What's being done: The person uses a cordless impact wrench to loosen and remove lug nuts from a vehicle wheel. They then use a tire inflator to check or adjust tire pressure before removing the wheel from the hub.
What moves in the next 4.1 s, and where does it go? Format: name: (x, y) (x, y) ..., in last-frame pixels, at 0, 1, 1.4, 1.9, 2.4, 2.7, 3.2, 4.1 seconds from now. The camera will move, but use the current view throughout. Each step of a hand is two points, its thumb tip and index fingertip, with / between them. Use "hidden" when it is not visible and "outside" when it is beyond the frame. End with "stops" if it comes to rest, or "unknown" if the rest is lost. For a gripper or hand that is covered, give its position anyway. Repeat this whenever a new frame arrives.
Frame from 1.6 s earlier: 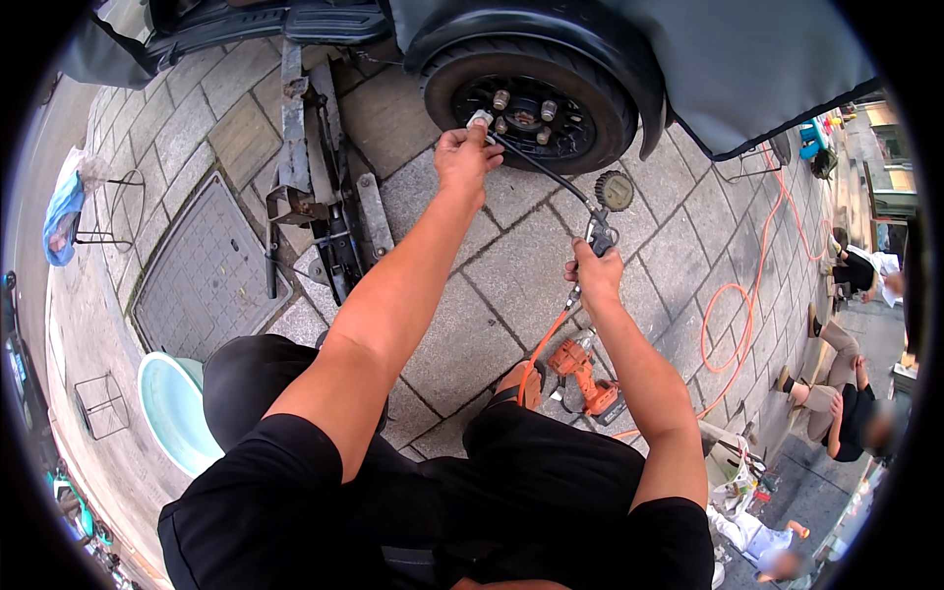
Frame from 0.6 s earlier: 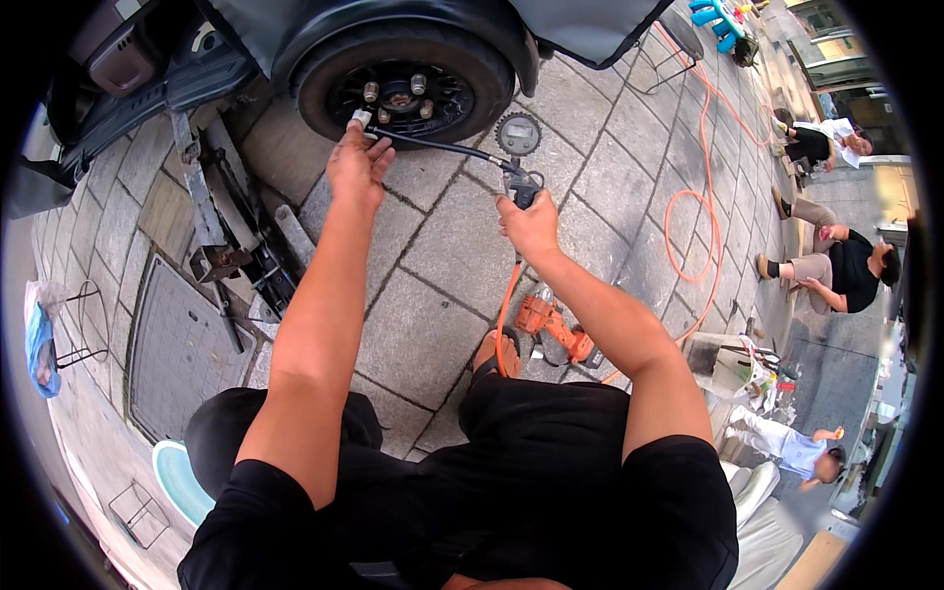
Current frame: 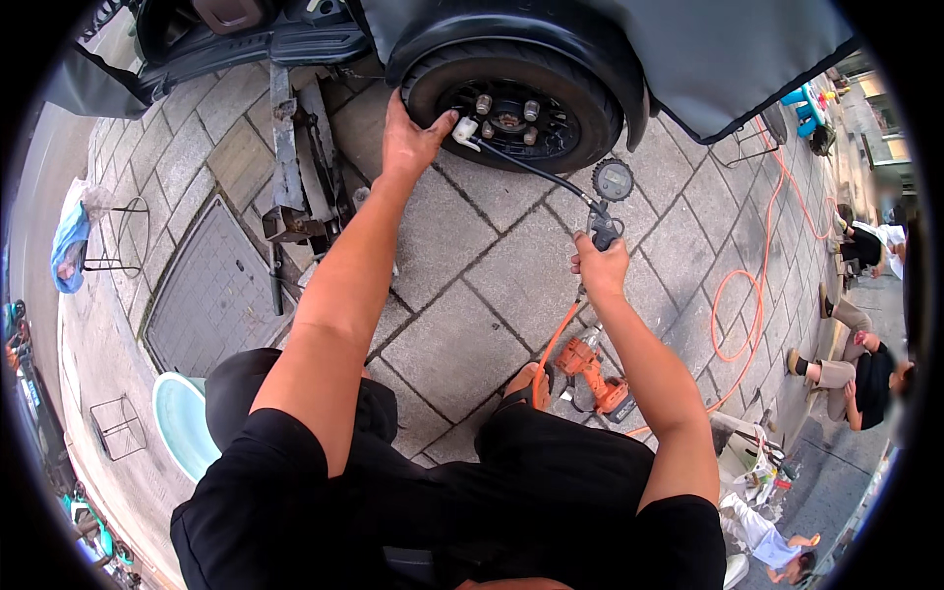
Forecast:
left hand: (457, 116)/(404, 87) (457, 110)/(418, 88) (458, 109)/(418, 90) (461, 111)/(405, 86) (454, 125)/(463, 138) (453, 122)/(462, 136) (453, 126)/(462, 136) (481, 139)/(470, 140)

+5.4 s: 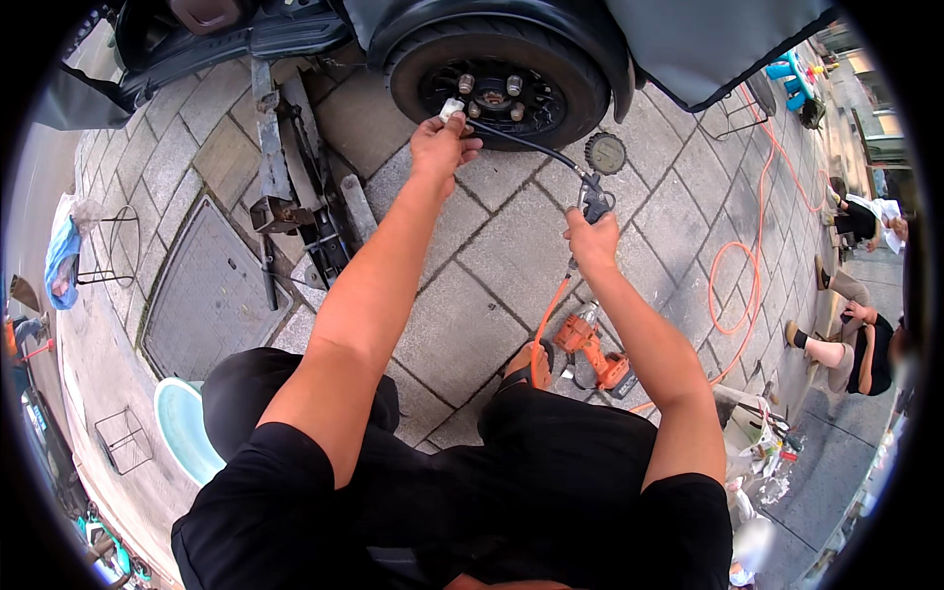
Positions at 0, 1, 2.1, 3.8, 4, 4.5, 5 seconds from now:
left hand: (463, 114)/(461, 121) (452, 112)/(451, 120) (453, 114)/(450, 118) (448, 107)/(444, 118) (447, 108)/(444, 119) (473, 122)/(445, 120) (469, 131)/(430, 111)
right hand: (574, 210)/(585, 218) (565, 209)/(581, 213) (556, 203)/(581, 210) (556, 209)/(580, 221) (563, 207)/(590, 217) stops

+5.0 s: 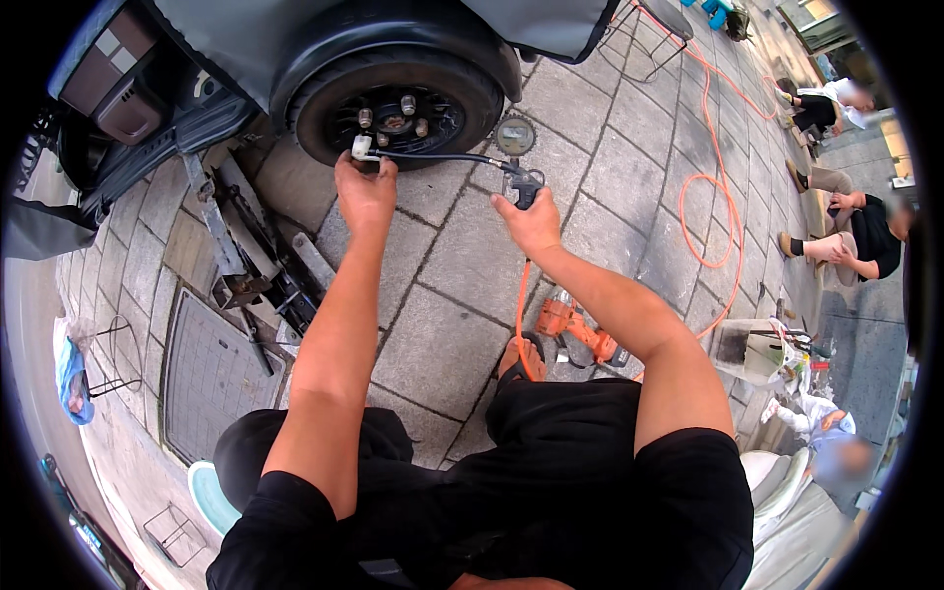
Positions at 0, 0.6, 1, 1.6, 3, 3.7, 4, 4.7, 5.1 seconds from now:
tire inflator with gauge and hose: (522, 181) (530, 173) (537, 166) (682, 222) hidden (563, 239) stops
left hand: (387, 161)/(349, 154) (386, 161)/(364, 157) (378, 164)/(381, 171) (441, 190)/(443, 193) (446, 354)/(449, 348) (447, 362)/(449, 360) (443, 361)/(446, 359) (433, 366)/(435, 364) (425, 369)/(428, 367)
right hand: (495, 199)/(527, 199) (506, 187)/(532, 196) (514, 181)/(538, 192) (669, 225)/(673, 241) (539, 70)/(524, 219) (467, 142)/(472, 210) (465, 99)/(440, 208) (423, 133)/(429, 168) (425, 145)/(423, 167)

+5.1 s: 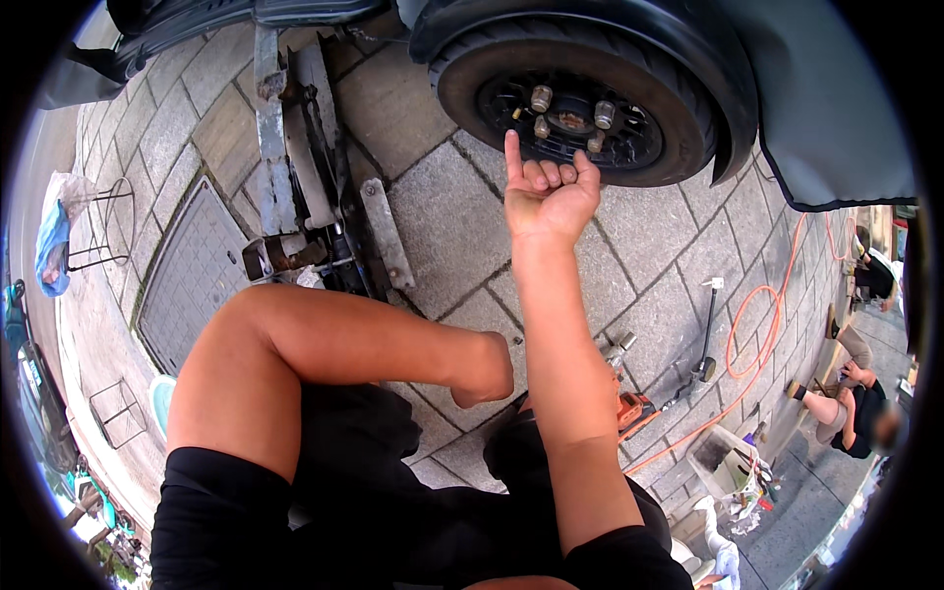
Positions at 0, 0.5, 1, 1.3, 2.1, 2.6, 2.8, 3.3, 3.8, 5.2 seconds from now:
orange cordless impact wrench: (630, 406) (630, 406) (630, 406) (630, 406) (630, 406) (630, 406) (630, 406) (630, 406) (614, 383) (615, 339)
left hand: (461, 386)/(463, 382) (467, 384)/(469, 381) (469, 384)/(471, 381) (468, 385)/(471, 382) (461, 388)/(462, 383) (454, 383)/(455, 380) (446, 383)/(448, 379) (433, 387)/(438, 370) (441, 384)/(451, 366) (559, 229)/(563, 248)
right hand: (578, 155)/(569, 183) (579, 151)/(569, 173) (571, 149)/(562, 169) (576, 149)/(566, 169) (535, 149)/(535, 178) (605, 321)/(614, 315) (618, 349)/(626, 344) (648, 363)/(654, 357) (595, 383)/(616, 368) (565, 331)/(584, 297)

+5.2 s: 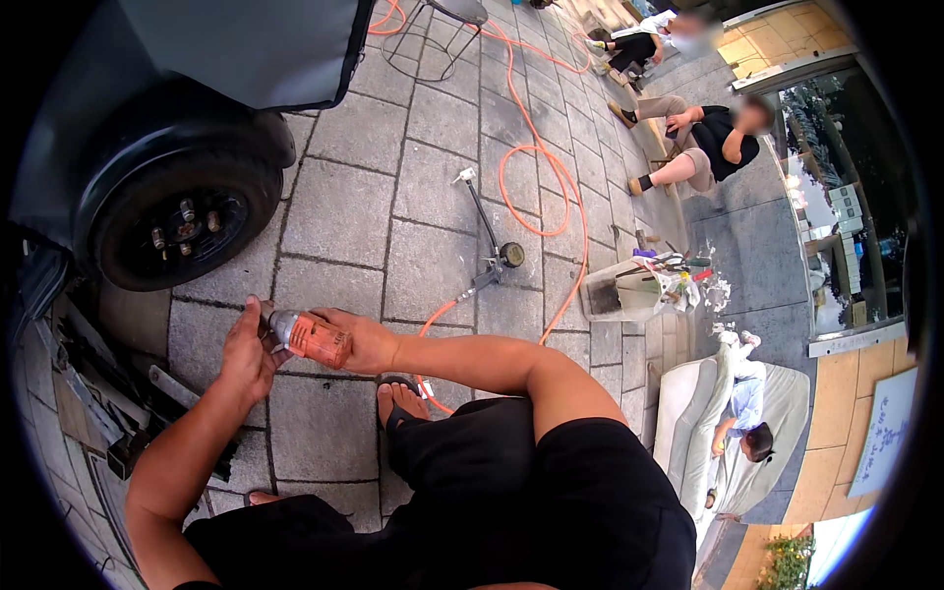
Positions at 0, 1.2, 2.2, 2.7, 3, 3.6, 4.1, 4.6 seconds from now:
orange cordless impact wrench: (313, 338) (210, 308) (195, 279) stops
left hand: (252, 297)/(272, 304) (194, 228)/(227, 232) (129, 229)/(152, 219) (151, 230)/(173, 221) stops
right hand: (314, 358)/(306, 323) (251, 309)/(247, 264) (193, 302)/(210, 256) (185, 309)/(209, 269) stops

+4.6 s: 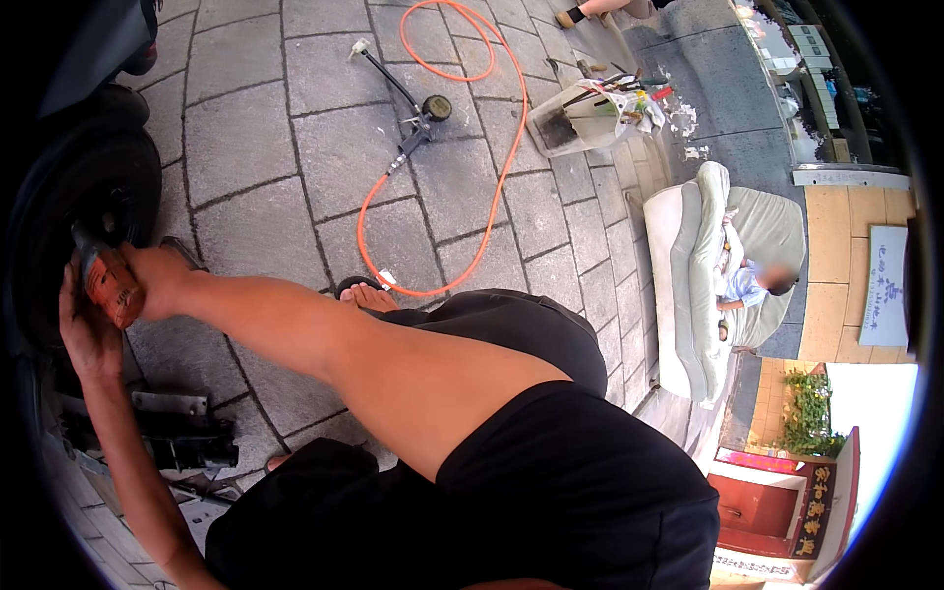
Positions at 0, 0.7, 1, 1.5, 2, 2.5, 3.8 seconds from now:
orange cordless impact wrench: (109, 282) (107, 283) (106, 287) (104, 293) (126, 274) (126, 270) (134, 275)
left hand: (68, 275)/(84, 246) (72, 273)/(88, 249) (73, 275)/(91, 257) (74, 284)/(87, 266) (78, 261)/(91, 243) (28, 288)/(67, 258) (44, 280)/(71, 269)
right hand: (124, 315)/(129, 258) (122, 315)/(132, 264) (123, 323)/(128, 272) (130, 325)/(124, 270) (129, 309)/(119, 253) (126, 304)/(112, 253) (147, 293)/(137, 249)

